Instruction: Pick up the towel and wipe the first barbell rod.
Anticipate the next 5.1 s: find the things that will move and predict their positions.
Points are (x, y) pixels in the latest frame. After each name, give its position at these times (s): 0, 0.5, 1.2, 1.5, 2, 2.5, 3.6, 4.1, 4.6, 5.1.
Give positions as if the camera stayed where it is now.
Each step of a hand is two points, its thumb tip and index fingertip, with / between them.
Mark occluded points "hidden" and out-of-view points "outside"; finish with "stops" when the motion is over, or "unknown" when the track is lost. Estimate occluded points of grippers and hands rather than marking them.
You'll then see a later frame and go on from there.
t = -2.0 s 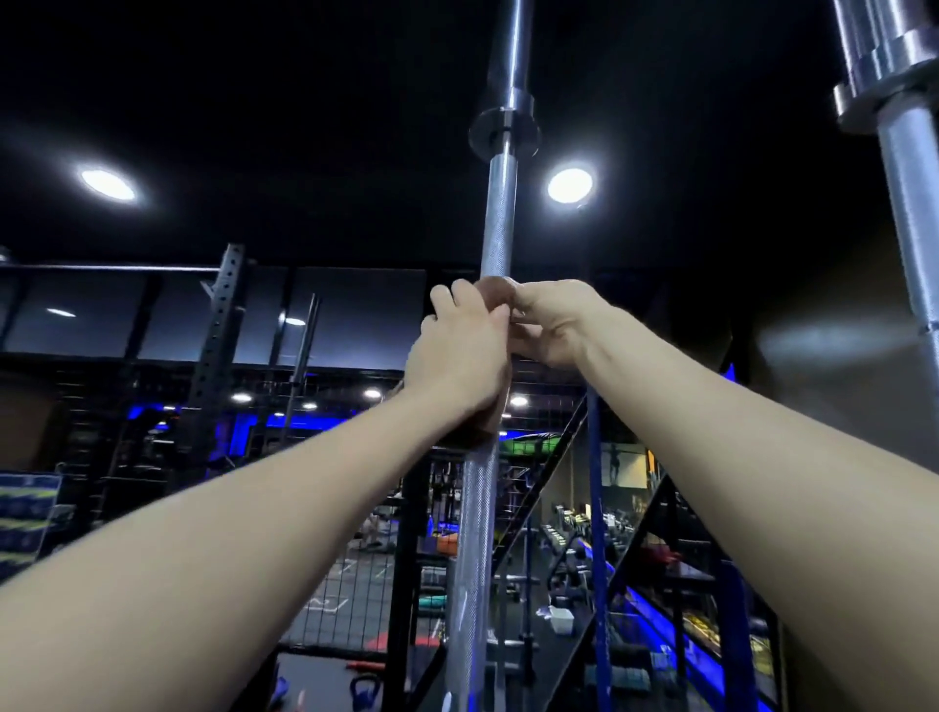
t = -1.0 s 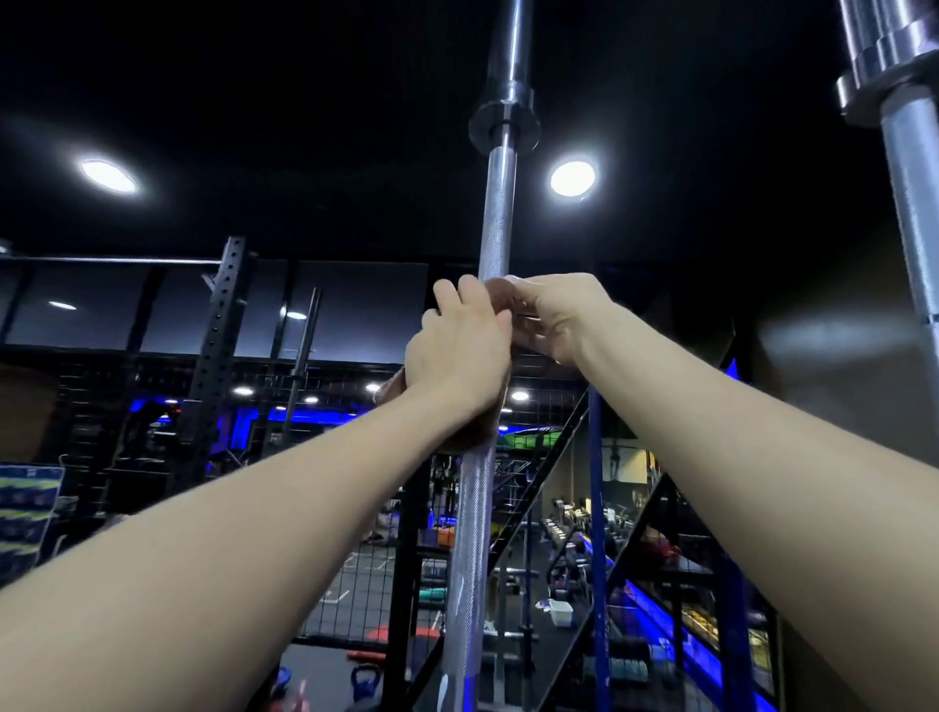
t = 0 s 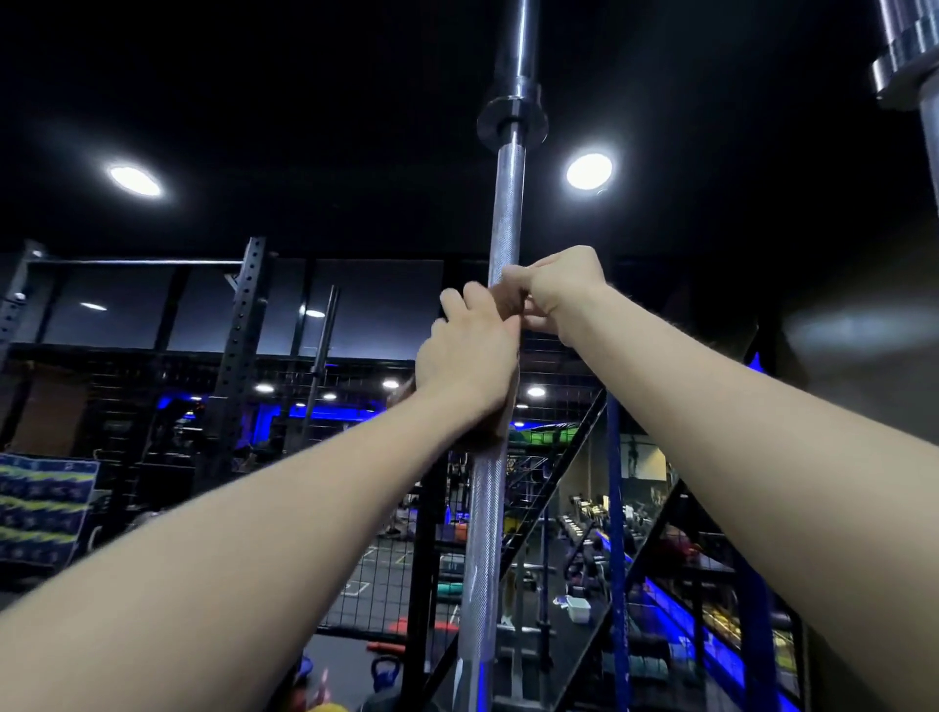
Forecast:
brown towel: (487, 367) (481, 398) (474, 502) (485, 404) (488, 397) (479, 442) (470, 476) (478, 491) (467, 541) (477, 509)
left hand: (514, 317)/(477, 306) (516, 344)/(476, 334) (515, 446)/(465, 424) (519, 349)/(474, 338) (522, 336)/(475, 327) (518, 384)/(470, 368) (506, 424)/(459, 411) (508, 426)/(465, 417) (499, 470)/(455, 461) (501, 436)/(462, 435)
right hand: (513, 282)/(509, 282) (496, 289)/(510, 295) (495, 295)/(509, 310) (492, 298)/(506, 311) (507, 320)/(517, 330) (493, 344)/(503, 355) (493, 366)/(495, 386) (501, 391)/(499, 406) (495, 407)/(495, 421) (495, 412)/(492, 427)

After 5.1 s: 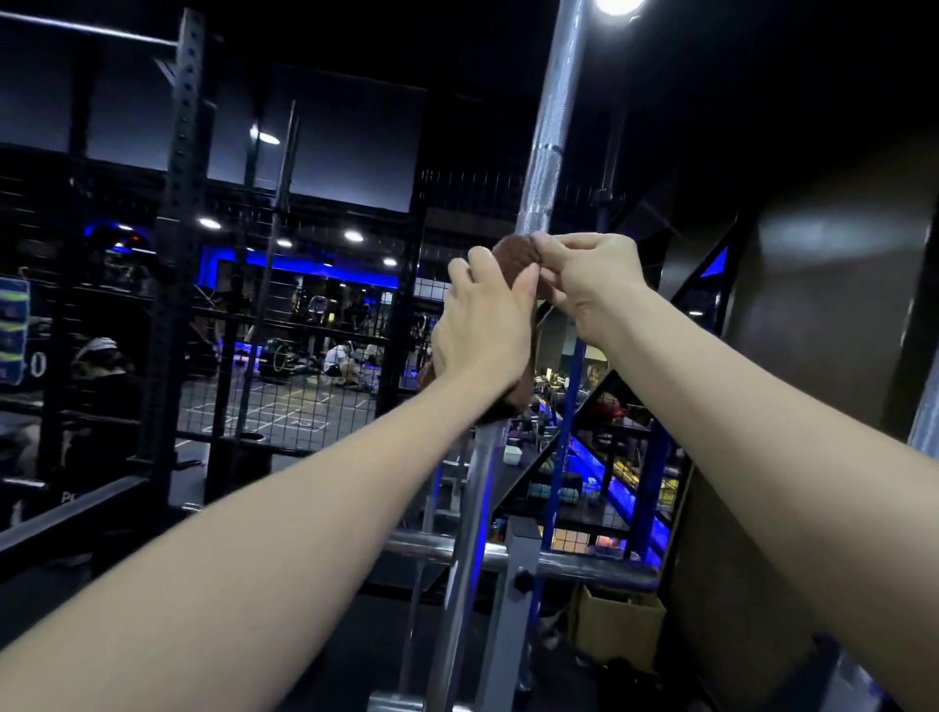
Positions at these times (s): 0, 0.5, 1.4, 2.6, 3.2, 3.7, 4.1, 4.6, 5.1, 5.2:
brown towel: (496, 329) (487, 354) (476, 421) (480, 393) (477, 414) (482, 410) (484, 381) (481, 400) (475, 464) (457, 542)
left hand: (532, 260)/(487, 259) (525, 283)/(488, 289) (507, 343)/(482, 349) (533, 335)/(491, 313) (505, 350)/(474, 348) (494, 345)/(474, 355) (491, 304)/(483, 319) (493, 327)/(482, 335) (494, 397)/(473, 392) (488, 478)/(461, 465)
right hand: (526, 237)/(524, 250) (534, 246)/(531, 257) (533, 259)/(525, 274) (527, 270)/(525, 287) (522, 304)/(513, 315) (521, 317)/(507, 329) (521, 318)/(510, 327) (523, 318)/(507, 327) (515, 377)/(513, 366) (508, 403)/(509, 393)

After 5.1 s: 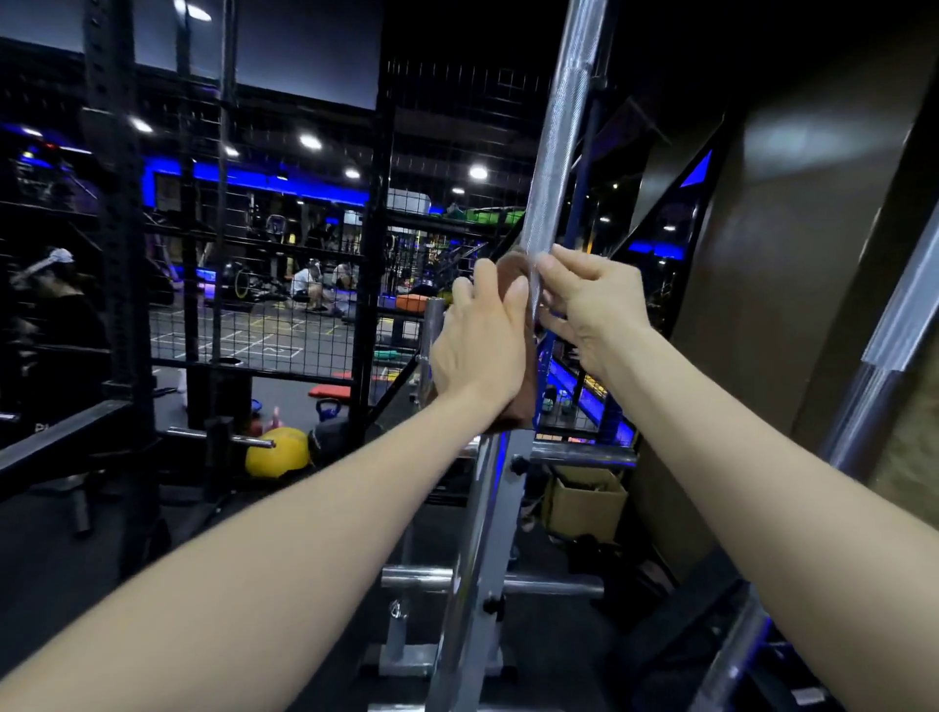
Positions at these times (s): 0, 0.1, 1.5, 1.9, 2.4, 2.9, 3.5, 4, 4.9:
brown towel: (496, 346) (481, 416) (474, 454) (479, 423) (471, 439) (478, 432) (457, 510) (450, 521) (430, 617)
left hand: (517, 278)/(491, 277) (510, 357)/(480, 350) (500, 394)/(473, 386) (490, 360)/(469, 358) (484, 378)/(464, 373) (485, 365)/(471, 364) (478, 450)/(451, 438) (480, 467)/(450, 452) (474, 559)/(432, 534)
right hand: (537, 258)/(534, 248) (528, 286)/(526, 278) (528, 310)/(515, 300) (527, 313)/(515, 302) (509, 355)/(501, 345) (512, 360)/(494, 373) (504, 376)/(485, 380) (497, 421)/(485, 416) (497, 418)/(484, 446)

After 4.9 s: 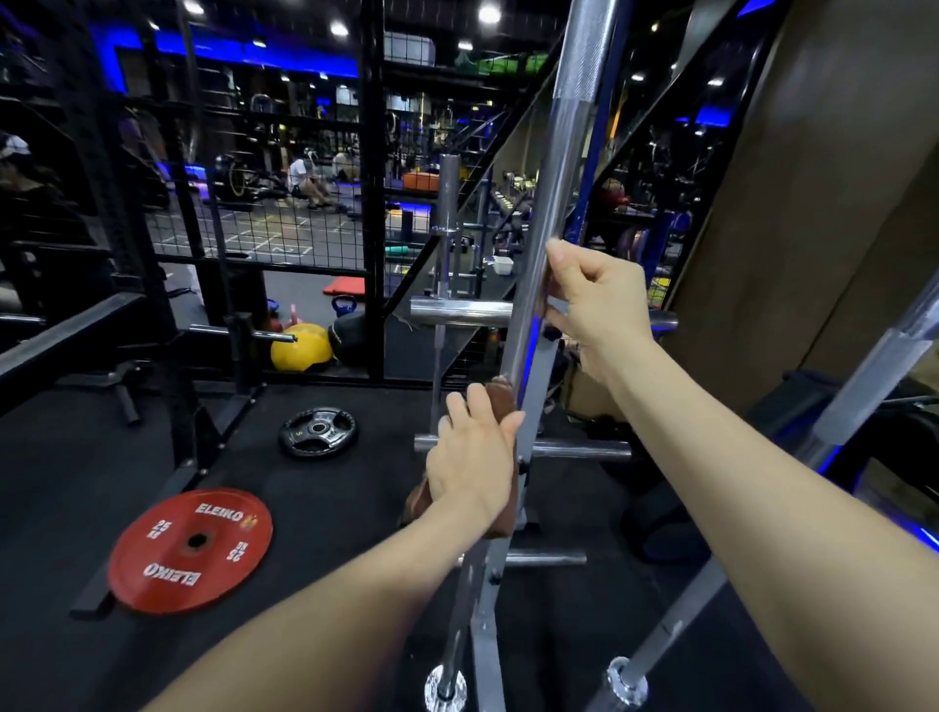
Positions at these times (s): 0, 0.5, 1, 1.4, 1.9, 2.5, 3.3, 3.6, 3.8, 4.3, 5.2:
brown towel: (474, 462) (470, 470) (472, 459) (436, 525) (411, 447) (414, 431) (528, 287) (532, 327) (526, 378) (510, 294) (538, 447)
left hand: (517, 407)/(470, 386) (519, 421)/(481, 403) (524, 413)/(488, 389) (468, 449)/(446, 442) (396, 330)/(411, 371) (424, 368)/(446, 339) (421, 285)/(470, 335) (471, 368)/(497, 386) (481, 385)/(503, 390) (488, 381)/(499, 389) (500, 529)/(516, 495)
right hand: (547, 240)/(530, 278) (552, 263)/(535, 296) (553, 265)/(522, 296) (538, 322)/(537, 358) (353, 499)/(372, 430) (464, 313)/(456, 332) (503, 220)/(622, 168) (513, 284)/(617, 250) (505, 348)/(590, 314) (505, 225)/(595, 173) (509, 403)/(562, 390)

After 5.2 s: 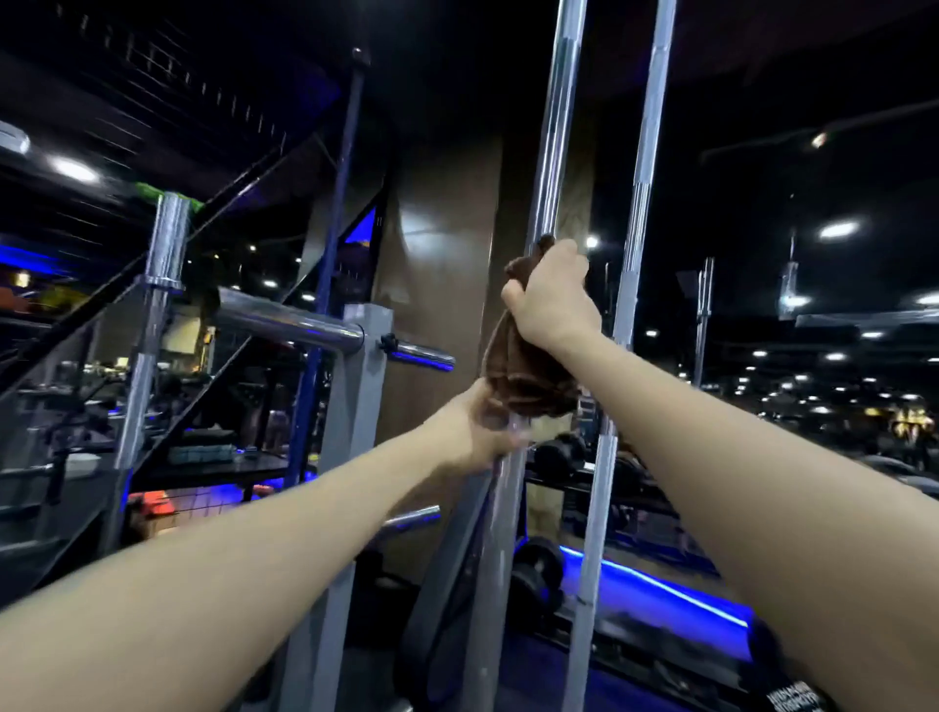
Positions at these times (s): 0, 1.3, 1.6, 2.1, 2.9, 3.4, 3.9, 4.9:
brown towel: (528, 335) (520, 432) (526, 344) (519, 371) (517, 387) (516, 360) stops
left hand: (529, 433)/(524, 393) (518, 500)/(524, 459) (498, 511)/(509, 457) (477, 485)/(505, 481) (473, 473)/(505, 484) (471, 467)/(508, 482) (466, 462)/(503, 483) (478, 455)/(516, 491)
right hand: (510, 278)/(556, 253) (488, 368)/(554, 315) (507, 277)/(575, 240) (505, 303)/(565, 267) (509, 321)/(558, 286) (507, 291)/(561, 257) (506, 300)/(566, 251) (489, 352)/(500, 292)

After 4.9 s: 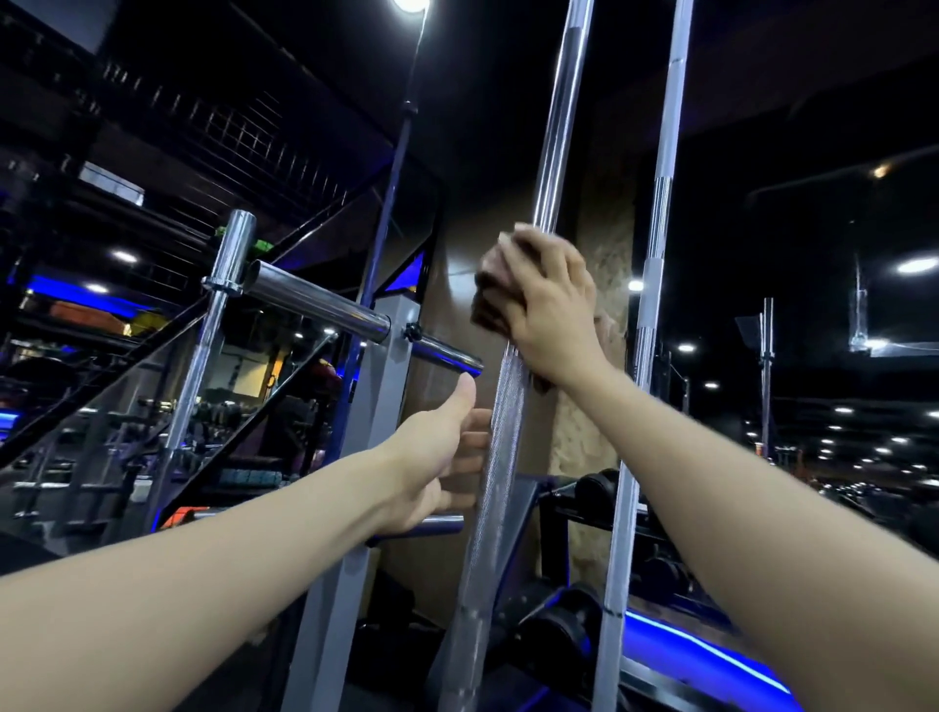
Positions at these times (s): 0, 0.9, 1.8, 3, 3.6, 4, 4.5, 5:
brown towel: (521, 298) (506, 361) (495, 429) (494, 489) (510, 425) (502, 470) (499, 492) (499, 505)
left hand: (471, 377)/(514, 425) (460, 361)/(513, 430) (479, 482)/(500, 480) (483, 615)/(467, 520) (479, 617)/(479, 514) (479, 612)/(474, 511) (478, 616)/(479, 518) (477, 613)/(474, 521)
right hand: (489, 290)/(502, 235) (464, 365)/(482, 310) (477, 421)/(494, 370) (475, 474)/(510, 420) (505, 383)/(557, 344) (492, 427)/(551, 386) (490, 435)/(551, 397) (492, 445)/(548, 410)

